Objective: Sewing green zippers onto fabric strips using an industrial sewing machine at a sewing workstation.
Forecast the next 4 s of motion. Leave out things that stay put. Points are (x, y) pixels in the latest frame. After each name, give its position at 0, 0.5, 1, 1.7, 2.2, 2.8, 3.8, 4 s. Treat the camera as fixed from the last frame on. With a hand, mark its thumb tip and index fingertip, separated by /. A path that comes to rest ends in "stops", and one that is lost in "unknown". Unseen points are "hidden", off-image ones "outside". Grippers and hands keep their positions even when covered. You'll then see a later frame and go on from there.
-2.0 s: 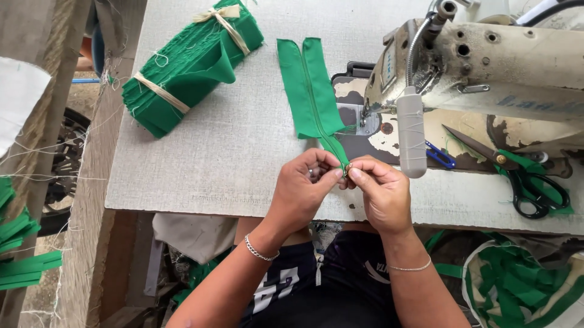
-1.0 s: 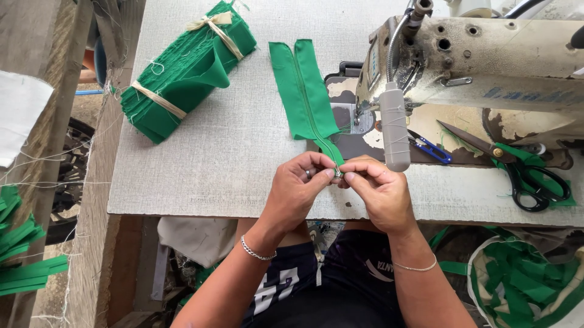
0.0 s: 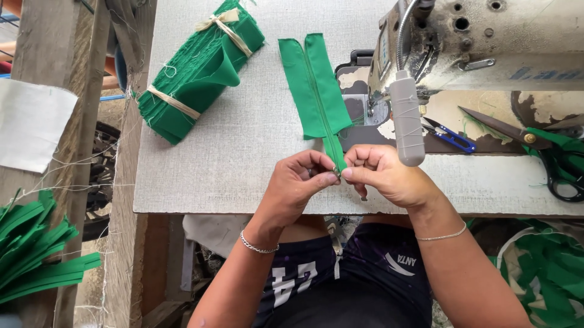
green zipper sewn to fabric strips: (317, 95) (316, 93) (316, 95) (315, 94) (319, 97) (334, 78) (328, 77) (330, 81)
left hand: (339, 175)/(335, 165) (333, 169)/(329, 161) (333, 171)/(328, 164) (328, 167)/(324, 162) (339, 171)/(327, 169) (401, 137)/(389, 129) (388, 118)/(378, 117) (402, 126)/(392, 124)
right hand: (344, 172)/(345, 177) (339, 164)/(339, 173) (339, 170)/(337, 180) (336, 165)/(335, 178) (345, 171)/(346, 179) (392, 134)/(387, 140) (388, 117)/(391, 121) (393, 120)/(395, 129)

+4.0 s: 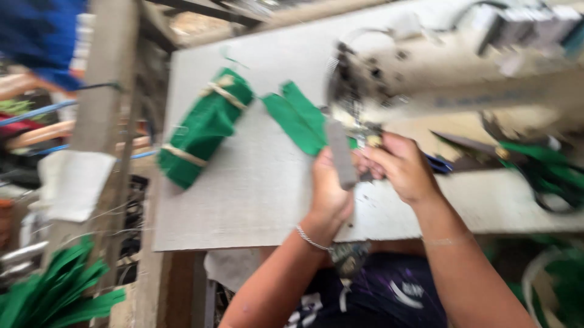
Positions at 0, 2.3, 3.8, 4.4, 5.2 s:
green zipper sewn to fabric strips: (301, 122) (282, 165) (288, 161) (274, 155) (265, 155)
blue thread snips: (437, 164) hidden hidden (320, 122) (311, 116)
left hand: (369, 152)/(360, 151) (285, 169)/(282, 174) (309, 137)/(310, 138) (289, 120)/(292, 124) (279, 113)/(279, 118)
right hand: (361, 148)/(364, 156) (359, 184)/(371, 193) unknown

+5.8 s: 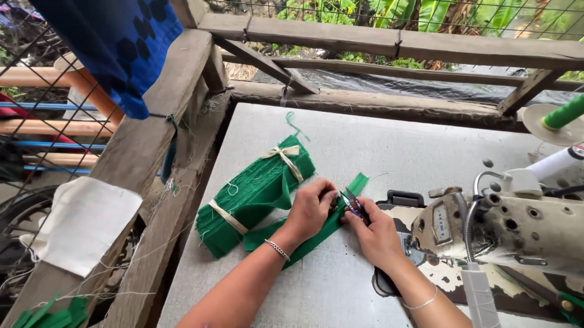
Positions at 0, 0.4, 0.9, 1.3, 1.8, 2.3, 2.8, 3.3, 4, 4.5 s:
blue thread snips: (356, 207) (353, 213) (354, 214) (370, 200) (371, 192) (362, 202) (374, 203) (350, 211) (365, 204) (354, 206)
left hand: (335, 193)/(334, 197) (334, 192)/(333, 195) (343, 200)/(339, 202) (338, 199)/(343, 190) (347, 202)/(349, 202) (337, 196)/(337, 198) (331, 195)/(337, 184) (340, 206)/(347, 200) (336, 191)/(339, 194) (339, 192)/(341, 195)
right hand: (348, 215)/(348, 208) (348, 222)/(352, 210) (353, 220)/(354, 211) (368, 209)/(374, 197) (363, 197)/(359, 196) (354, 207)/(354, 200) (364, 207)/(369, 199) (345, 215)/(351, 202) (356, 206)/(365, 201) (351, 209)/(356, 203)

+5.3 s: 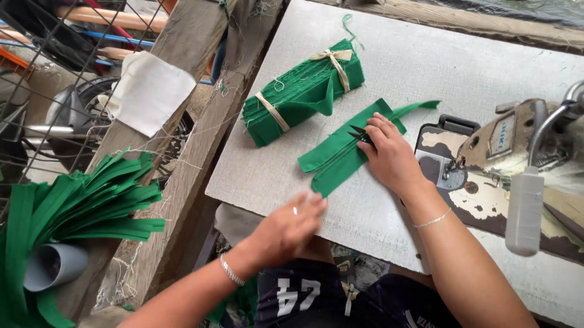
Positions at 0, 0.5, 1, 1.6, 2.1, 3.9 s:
green zipper sewn to fabric strips: (351, 149) (348, 176) (375, 212) (370, 198) stops
blue thread snips: (362, 136) (379, 176) (534, 225) stops
left hand: (312, 224)/(320, 220) (328, 257)/(349, 216) (365, 185)/(376, 174) (368, 147)/(378, 133) (370, 148)/(382, 136) (318, 231)/(306, 175)
right hand: (360, 143)/(365, 130) (377, 182)/(379, 166) (448, 238)/(453, 225) (382, 160)/(382, 149) (383, 183)/(384, 181) (406, 282)/(446, 230)

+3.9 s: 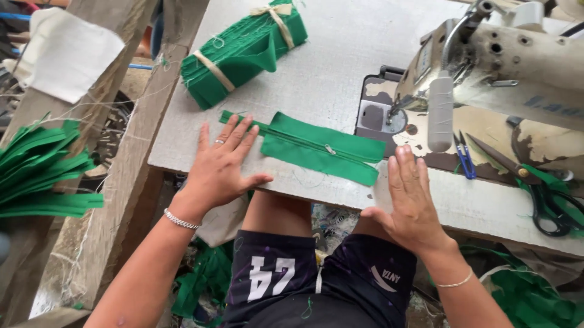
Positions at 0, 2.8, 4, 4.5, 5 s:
green zipper sewn to fabric strips: (315, 147) (315, 147) (315, 147) (319, 156) (219, 223)
right hand: (358, 215)/(388, 159) (352, 217)/(378, 162) (369, 220)/(396, 161) (358, 223)/(370, 168) unknown

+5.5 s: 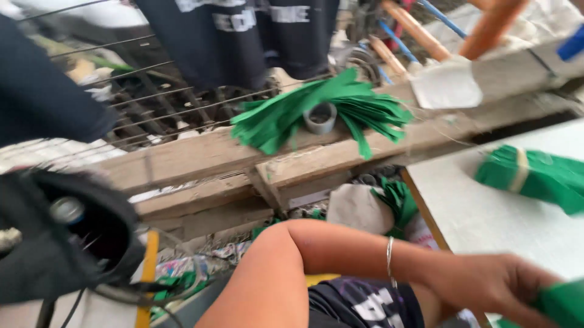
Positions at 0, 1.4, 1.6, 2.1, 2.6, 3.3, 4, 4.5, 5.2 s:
green zipper sewn to fabric strips: (558, 305) (552, 254) stops
right hand: (509, 307)/(518, 295) outside outside outside outside outside outside outside outside

